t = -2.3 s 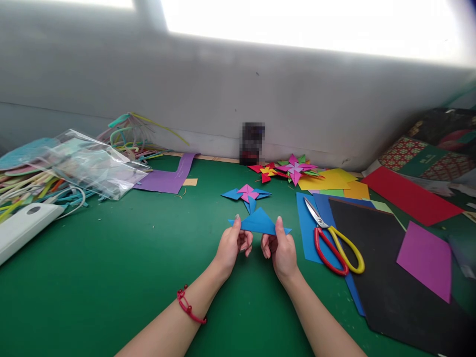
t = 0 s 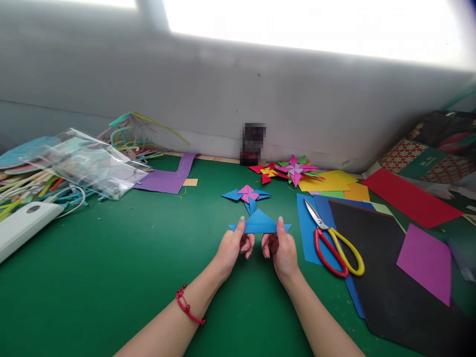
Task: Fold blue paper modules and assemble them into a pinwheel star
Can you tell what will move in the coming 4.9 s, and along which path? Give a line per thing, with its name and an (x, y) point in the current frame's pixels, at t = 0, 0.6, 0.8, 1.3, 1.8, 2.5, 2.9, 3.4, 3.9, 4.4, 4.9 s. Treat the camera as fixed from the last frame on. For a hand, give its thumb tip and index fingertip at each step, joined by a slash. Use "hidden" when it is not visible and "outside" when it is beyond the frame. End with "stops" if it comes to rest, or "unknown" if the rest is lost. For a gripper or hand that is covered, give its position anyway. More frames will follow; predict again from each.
folded blue paper module: (259, 224) (260, 227) (259, 227) (256, 225) (257, 224) (254, 223) (253, 223) (252, 223) (234, 228) (256, 220) (258, 223)
left hand: (247, 218)/(254, 247) (250, 220)/(249, 247) (254, 223)/(251, 246) (249, 219)/(250, 248) (251, 221)/(250, 248) (248, 220)/(251, 248) (244, 219)/(252, 250) (250, 222)/(252, 237) (242, 227)/(239, 203) (246, 227)/(241, 202) (249, 222)/(247, 227)
right hand: (279, 221)/(263, 245) (278, 222)/(268, 247) (278, 221)/(272, 251) (278, 221)/(263, 245) (278, 221)/(265, 249) (278, 221)/(260, 247) (278, 221)/(265, 250) (271, 224)/(260, 249) (252, 236)/(262, 206) (264, 225)/(257, 218) (268, 223)/(264, 222)

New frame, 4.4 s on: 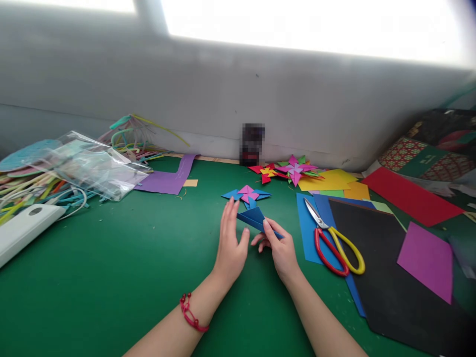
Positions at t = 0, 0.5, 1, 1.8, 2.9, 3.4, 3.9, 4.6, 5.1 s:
folded blue paper module: (257, 220) (258, 223) (256, 224) (254, 225) (250, 230) stops
left hand: (247, 227)/(242, 202) (249, 222)/(247, 227) (259, 228)/(259, 245) (256, 227)/(259, 245) (252, 224)/(255, 252) (252, 224)/(255, 252) (257, 228)/(257, 254) (253, 227)/(258, 251) (256, 230)/(260, 249)
right hand: (264, 224)/(257, 218) (269, 223)/(265, 222) (264, 226)/(263, 229) (263, 227)/(261, 224) (259, 231)/(261, 241) (260, 230)/(262, 241) (263, 228)/(265, 240) (262, 229)/(264, 243) (259, 230)/(263, 239)

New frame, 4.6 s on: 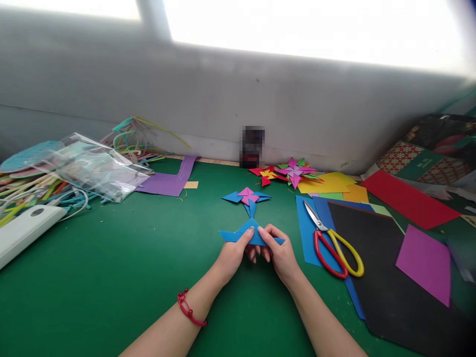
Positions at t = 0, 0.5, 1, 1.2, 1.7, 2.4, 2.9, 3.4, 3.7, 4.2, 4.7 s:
left hand: (253, 229)/(258, 253) (256, 232)/(260, 251) (255, 230)/(259, 251) (252, 229)/(258, 253) (261, 235)/(262, 255) (252, 226)/(261, 251) (250, 225)/(256, 249) (248, 223)/(260, 253) (242, 222)/(259, 251) (258, 231)/(264, 257) (260, 233)/(266, 257)

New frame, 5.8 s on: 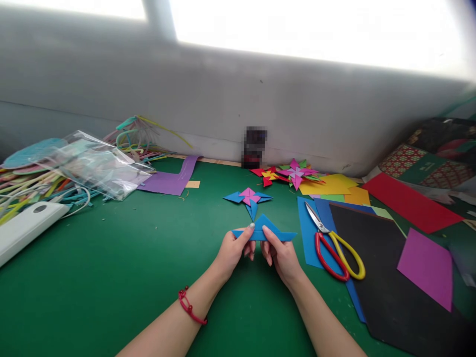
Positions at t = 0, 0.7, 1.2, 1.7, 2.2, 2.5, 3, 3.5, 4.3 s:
left hand: (254, 225)/(253, 251) (262, 234)/(263, 254) (263, 234)/(265, 254) (262, 233)/(266, 256) (255, 229)/(259, 255) (254, 226)/(257, 253) (253, 228)/(257, 255) (247, 222)/(260, 248) (246, 220)/(258, 246)

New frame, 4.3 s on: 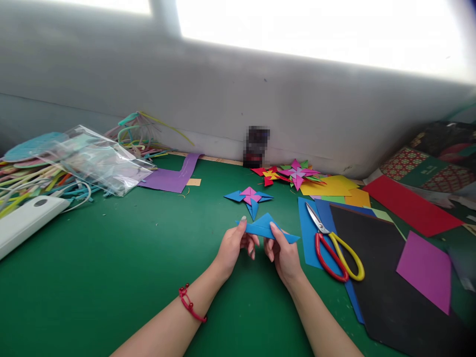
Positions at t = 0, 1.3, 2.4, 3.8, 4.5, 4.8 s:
folded blue paper module: (267, 228) (267, 229) (265, 228) (255, 224) stops
left hand: (247, 219)/(258, 245) (256, 227)/(258, 250) (244, 219)/(256, 242) (245, 219)/(253, 235) stops
right hand: (273, 225)/(271, 249) (273, 226)/(277, 251) (280, 223)/(276, 251) (282, 220)/(279, 246) (282, 222)/(285, 246) (274, 224)/(268, 245)

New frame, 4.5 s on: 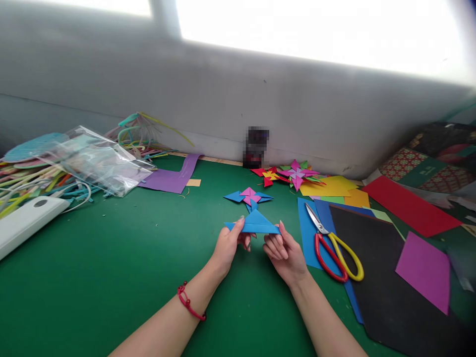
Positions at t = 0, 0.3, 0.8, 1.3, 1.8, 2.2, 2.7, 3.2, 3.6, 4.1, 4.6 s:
folded blue paper module: (255, 224) (255, 223) (256, 225) (255, 225) (256, 225) (256, 225) (260, 222) (263, 228) (260, 234) (261, 238) (255, 233)
left hand: (245, 219)/(253, 236) (244, 219)/(251, 235) (246, 220)/(254, 236) (246, 220)/(252, 236) (247, 221)/(253, 236) (247, 222)/(254, 237) (257, 227)/(259, 237) (243, 217)/(257, 224) (260, 231)/(259, 239) (262, 236)/(261, 231) (256, 227)/(255, 225)
right hand: (281, 223)/(284, 246) (274, 224)/(268, 245) (271, 226)/(268, 249) (272, 227)/(269, 245) (275, 227)/(274, 244) (274, 226)/(273, 243) (274, 224)/(272, 226) (272, 226)/(275, 227) (270, 226)/(282, 205) (271, 226)/(280, 206) (263, 232)/(257, 228)

